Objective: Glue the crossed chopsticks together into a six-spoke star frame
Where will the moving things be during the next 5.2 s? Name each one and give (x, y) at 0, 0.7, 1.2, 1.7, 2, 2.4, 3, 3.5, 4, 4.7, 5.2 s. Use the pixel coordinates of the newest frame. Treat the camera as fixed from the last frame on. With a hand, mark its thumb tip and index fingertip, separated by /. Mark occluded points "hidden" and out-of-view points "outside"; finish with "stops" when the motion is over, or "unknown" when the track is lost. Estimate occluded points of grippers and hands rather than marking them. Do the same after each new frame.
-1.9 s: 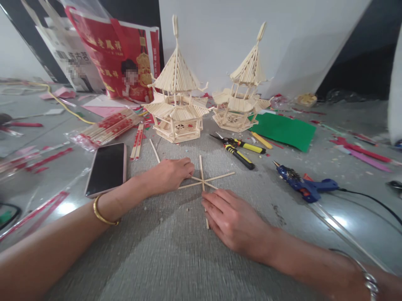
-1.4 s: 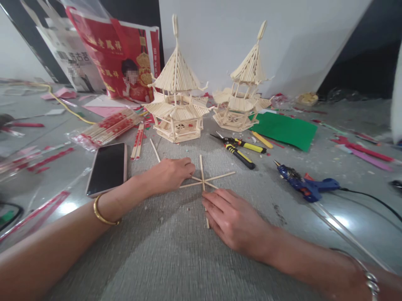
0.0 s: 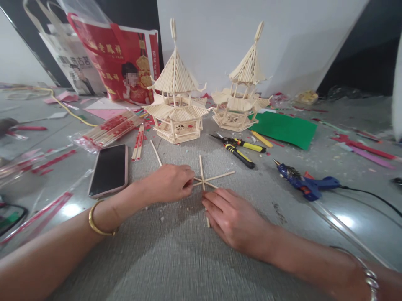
left hand: (189, 184)/(187, 187) (190, 181)/(188, 186) (190, 182)/(188, 186) (197, 161)/(199, 162) (203, 167)/(203, 167) (201, 169)/(201, 170) stops
right hand: (207, 212)/(203, 207) (208, 213)/(202, 207) (207, 212)/(202, 206) (206, 212)/(201, 205) (206, 211)/(202, 206) (212, 206)/(206, 202) (223, 188)/(221, 192) (222, 188)/(220, 192) (223, 186)/(222, 191) (225, 176)/(223, 180) (224, 177)/(221, 181)

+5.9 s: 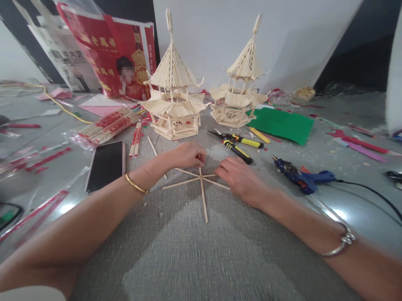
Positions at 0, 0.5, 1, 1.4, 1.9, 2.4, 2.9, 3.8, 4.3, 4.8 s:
right hand: (222, 172)/(218, 177) (219, 176)/(220, 180) (223, 171)/(220, 177) (233, 168)/(231, 175) (242, 188)/(237, 193) (239, 176)/(235, 180) (229, 167)/(230, 174) (234, 189)/(233, 192) (232, 193)/(228, 194) (238, 189)/(229, 188)

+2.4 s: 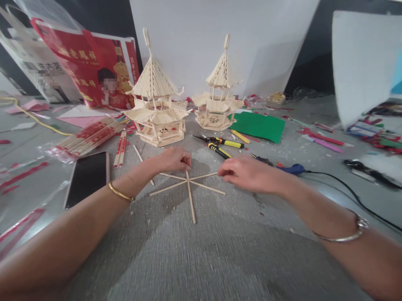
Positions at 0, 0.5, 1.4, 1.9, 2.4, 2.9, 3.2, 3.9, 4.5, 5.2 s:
left hand: (187, 169)/(186, 170) (187, 169)/(186, 170) (187, 169)/(187, 170) (188, 170)/(187, 170) (187, 170)/(186, 170) (189, 168)/(188, 168) (182, 159)/(183, 157) (182, 169)/(188, 164) (173, 161)/(177, 161) (171, 173)/(174, 176)
right hand: (223, 177)/(220, 181) (215, 169)/(216, 176) (220, 189)/(219, 192) (218, 193)/(215, 195) (223, 190)/(215, 189) (225, 179)/(221, 182) (219, 164)/(218, 169) (213, 167)/(212, 173) (218, 186)/(219, 190) (212, 190)/(212, 190)

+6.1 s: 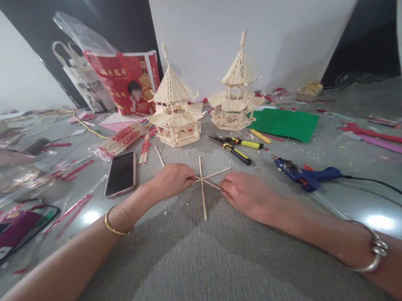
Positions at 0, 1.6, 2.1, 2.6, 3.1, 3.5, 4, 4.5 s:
left hand: (191, 180)/(192, 183) (171, 163)/(175, 164) (175, 169)/(180, 170) (175, 168)/(180, 171) (176, 168)/(180, 171) (173, 164)/(179, 164) (174, 170)/(179, 170) (176, 169)/(180, 171)
right hand: (226, 190)/(226, 194) (257, 167)/(254, 172) (234, 198)/(234, 204) (236, 196)/(234, 203) (236, 195)/(233, 203) (245, 187)/(249, 193) (238, 196)/(241, 204) (241, 196)/(242, 204)

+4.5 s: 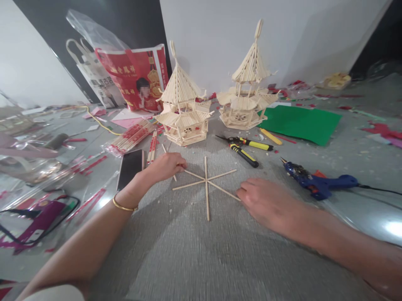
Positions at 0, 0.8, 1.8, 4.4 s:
right hand: (245, 199)/(246, 207) (246, 198)/(243, 205) (235, 195)/(232, 197) (239, 197)/(234, 200)

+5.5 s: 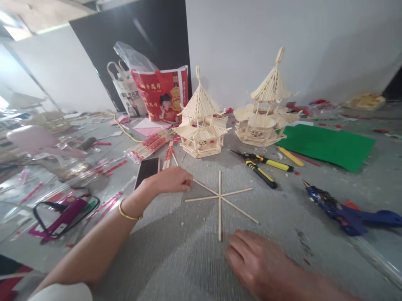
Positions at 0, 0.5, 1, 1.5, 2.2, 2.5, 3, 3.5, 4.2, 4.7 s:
left hand: (187, 187)/(187, 189) (201, 181)/(199, 184) (210, 206)/(211, 205) (228, 235)/(219, 235) (229, 234)/(219, 231) (227, 236)/(218, 231) (230, 235)/(220, 232) (207, 187)/(206, 189) (205, 181)/(203, 186) (205, 182)/(203, 185)
right hand: (238, 263)/(236, 269) (245, 236)/(247, 244) (248, 231)/(251, 238) (249, 252)/(253, 266) (251, 255)/(255, 268) (251, 254)/(255, 268) (253, 254)/(256, 268) (249, 244)/(252, 258) (227, 228)/(231, 229) (228, 228)/(230, 230)

